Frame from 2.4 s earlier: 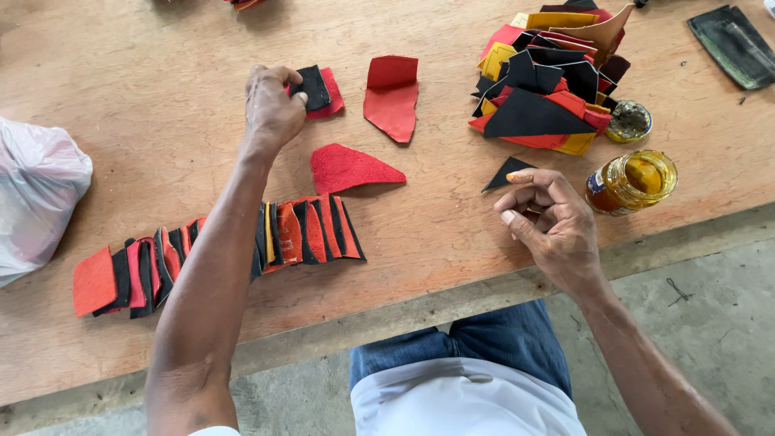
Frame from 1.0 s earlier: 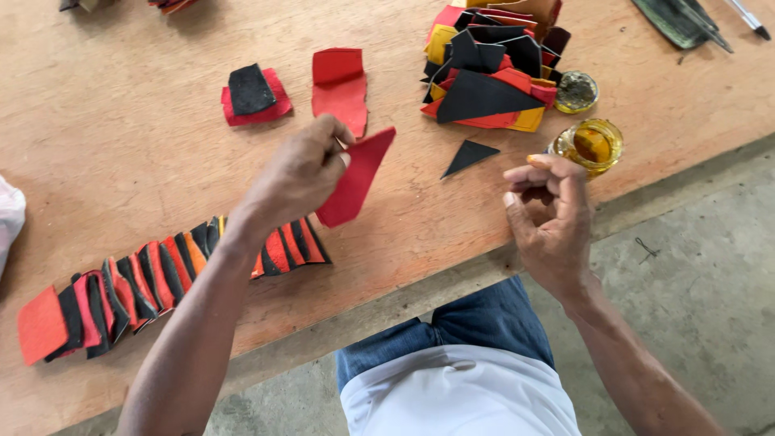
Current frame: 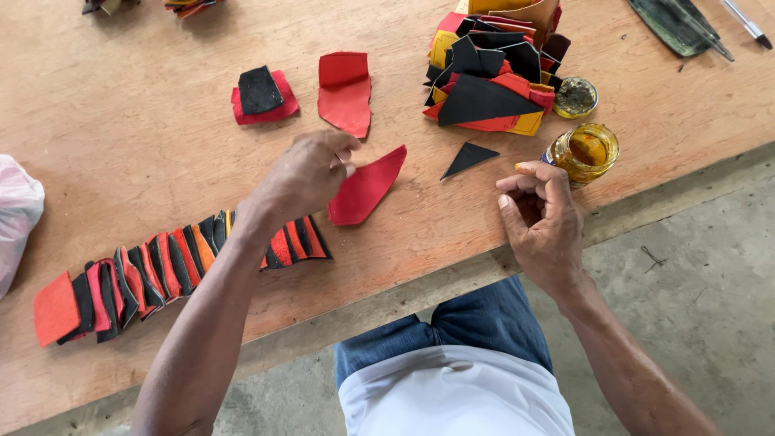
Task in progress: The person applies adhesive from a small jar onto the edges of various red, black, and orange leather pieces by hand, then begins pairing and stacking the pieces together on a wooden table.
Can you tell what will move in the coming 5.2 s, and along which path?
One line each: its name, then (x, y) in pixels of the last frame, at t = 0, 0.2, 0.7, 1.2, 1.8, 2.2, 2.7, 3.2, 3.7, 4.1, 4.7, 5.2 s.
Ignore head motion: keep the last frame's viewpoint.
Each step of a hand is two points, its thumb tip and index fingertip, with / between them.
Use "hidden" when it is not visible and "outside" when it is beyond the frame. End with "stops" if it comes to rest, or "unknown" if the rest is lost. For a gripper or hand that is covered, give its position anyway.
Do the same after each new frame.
crimson tapered leather piece: (364, 189) (361, 191) (361, 191) (361, 191) (372, 190) (374, 206) (380, 229) (376, 229) (377, 229) stops
large black leather piece: (482, 102) (482, 102) (482, 102) (449, 114) (448, 118) (429, 169) (436, 224) (417, 204) (408, 198) stops
left hand: (349, 166)/(359, 145) (330, 149)/(333, 137) (406, 263)/(403, 257) (406, 263)/(404, 260) (347, 224)/(356, 179) (360, 235)/(362, 204) (356, 259)/(355, 230) (369, 264)/(354, 238) (370, 253)/(362, 200) (345, 230)/(370, 207) (358, 247)/(367, 197) (388, 240)/(367, 192)
right hand: (503, 199)/(521, 169) (504, 199)/(526, 168) (494, 204)/(511, 178) (470, 130)/(473, 82) (465, 109)/(465, 58) (463, 155)/(482, 107) (465, 209)/(482, 175) (444, 182)/(458, 152) (432, 175)/(444, 145) (431, 176)/(444, 149) (429, 175)/(442, 147) (425, 175)/(438, 145)

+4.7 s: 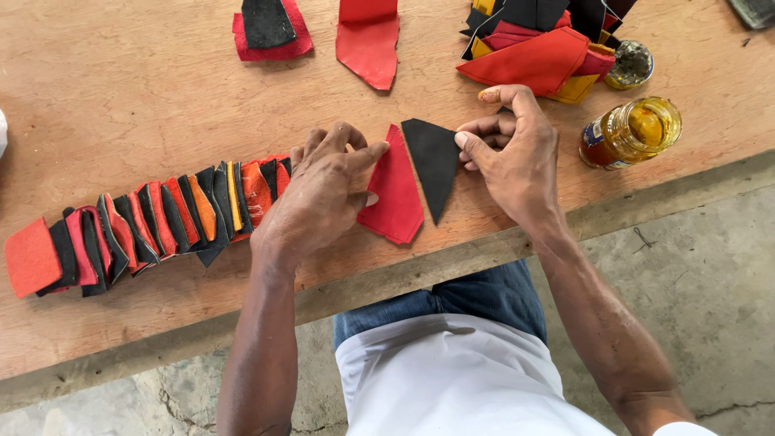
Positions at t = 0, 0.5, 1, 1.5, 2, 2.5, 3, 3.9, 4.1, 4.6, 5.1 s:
small black leather triangle: (506, 120) (506, 120) (506, 120) (506, 120) (506, 120) (507, 128) (505, 119) (405, 49) (395, 51) stops
orange-red leather piece: (367, 39) (367, 39) (367, 39) (367, 39) (367, 39) (367, 39) (375, 39) (335, 63) stops
left hand: (373, 209)/(388, 152) (410, 206)/(389, 145) (410, 208)/(388, 143) (411, 207)/(389, 142) (412, 210)/(389, 146) (356, 119)/(351, 103) (362, 2)/outside (309, 97)/(325, 62) (300, 99)/(325, 65) (305, 103)/(325, 71) (308, 103)/(324, 71)
right hand: (463, 132)/(484, 99) (459, 131)/(480, 97) (459, 135)/(477, 97) (458, 128)/(479, 93) (472, 125)/(489, 90) (522, 129)/(526, 79) (513, 123)/(532, 81) (429, 46)/(445, 13) (422, 44)/(435, 8) (432, 39)/(434, 9) (419, 57)/outside

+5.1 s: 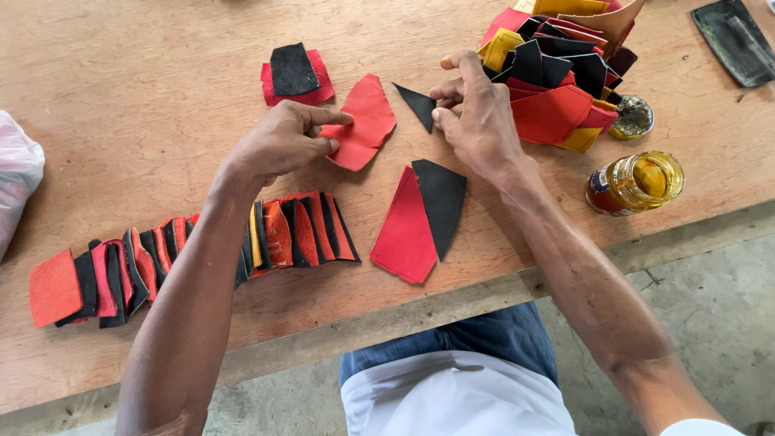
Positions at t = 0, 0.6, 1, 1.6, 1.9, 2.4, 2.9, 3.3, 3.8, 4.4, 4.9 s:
small black leather triangle: (419, 107) (414, 105) (414, 104) (407, 99) stops
stacked black and red leather pair: (295, 75) (295, 75) (295, 75) (295, 75) (295, 75) (295, 75) (295, 75) (295, 75) (295, 75) (292, 70) (331, 47)
left hand: (333, 149)/(349, 120) (332, 150)/(348, 121) (333, 151)/(349, 121) (333, 149)/(351, 122) (332, 149)/(351, 121) (331, 148)/(351, 121) (333, 139)/(344, 110) (321, 105)/(318, 88) (393, 239)/(391, 230) (272, 67)/(233, 60) (316, 54)/(297, 59)
right hand: (437, 110)/(444, 62) (442, 106)/(447, 55) (424, 119)/(443, 51) (420, 109)/(435, 49) (416, 106)/(431, 49) (412, 105)/(427, 52) (412, 104)/(427, 52) (433, 78)/(435, 40) (484, 164)/(488, 123) (461, 139)/(477, 90) (491, 167)/(510, 117)

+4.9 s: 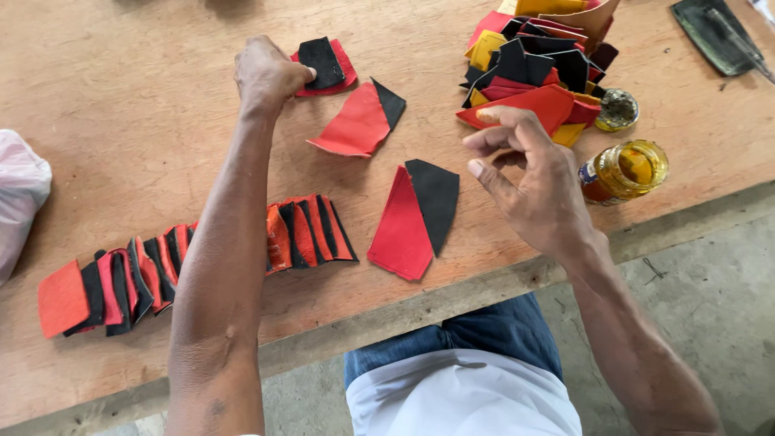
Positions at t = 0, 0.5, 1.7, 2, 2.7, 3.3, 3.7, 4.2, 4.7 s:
small black leather triangle: (390, 104) (390, 104) (420, 104) (420, 107) (416, 112) (415, 114) (421, 111) stops
orange-red leather piece: (356, 125) (356, 125) (356, 125) (356, 125) (356, 125) (356, 125) (356, 125) (388, 127) (385, 127)
stacked black and red leather pair: (322, 67) (318, 59) (328, 53) (342, 53) (348, 60) (284, 137) (287, 144) stops
left hand: (309, 74)/(292, 80) (336, 114)/(320, 106) (303, 50)/(290, 34) (319, 54)/(305, 39) (332, 56)/(303, 59) (269, 140)/(238, 139) (334, 167)/(330, 115) (355, 151)/(373, 138) (342, 152)/(364, 134)
right hand: (473, 165)/(485, 116) (454, 148)/(465, 101) (426, 101)/(438, 51) (429, 101)/(435, 54) (425, 103)/(432, 57) (426, 102)/(429, 61) (429, 97)/(439, 52) (437, 107)/(443, 66) (437, 105)/(447, 65)

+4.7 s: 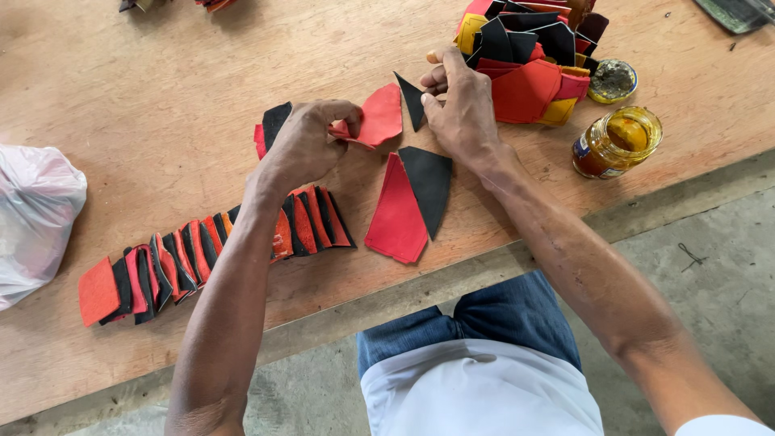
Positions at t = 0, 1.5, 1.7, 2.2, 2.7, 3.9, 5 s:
small black leather triangle: (412, 99) (396, 92) (396, 91) (393, 93) (395, 92) (409, 153) (436, 219)
orange-red leather piece: (375, 119) (219, 117) (197, 109) (254, 116) (252, 111) (261, 127) (261, 127)
left hand: (337, 146)/(356, 128) (209, 124)/(202, 100) (194, 115)/(181, 97) (242, 107)/(250, 90) (235, 104)/(240, 90) (405, 160)/(396, 112) (428, 217)/(424, 187)
right hand: (425, 95)/(429, 55) (411, 90)/(421, 60) (412, 90)/(421, 58) (408, 93)/(414, 60) (411, 91)/(418, 60) (399, 166)/(399, 75) (676, 204)/(676, 155)

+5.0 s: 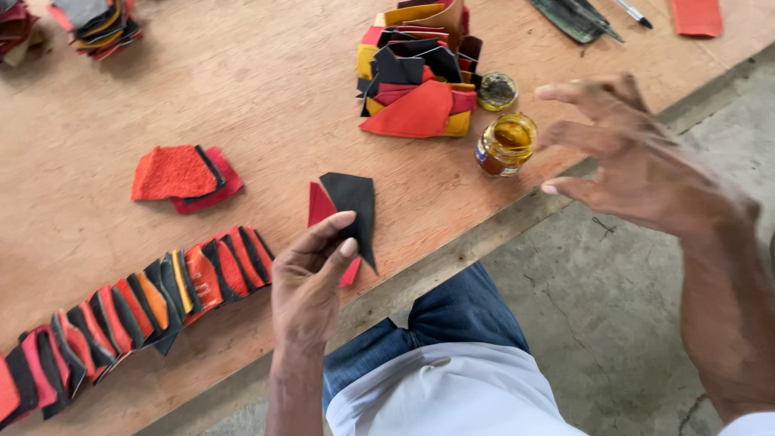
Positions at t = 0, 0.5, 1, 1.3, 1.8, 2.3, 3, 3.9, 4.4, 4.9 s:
small black leather triangle: (361, 245) (361, 244) (362, 244) (357, 239) (346, 236) (350, 240) (347, 245) (366, 251) (359, 243) (359, 248)
left hand: (352, 244)/(345, 217) (350, 252)/(348, 222) (350, 253)/(348, 223) (345, 247)/(341, 218) (336, 249)/(329, 217) (341, 252)/(334, 220) (338, 256)/(336, 226) (354, 260)/(353, 227) (345, 255)/(342, 222) (347, 260)/(343, 225)
right hand: (557, 198)/(548, 158) (417, 283)/(399, 200) (399, 284)/(369, 202) (403, 287)/(364, 243) (393, 314)/(355, 289) (412, 286)/(371, 277) (550, 184)/(523, 139) (401, 278)/(380, 200) (401, 325)/(358, 264) (404, 293)/(369, 284)

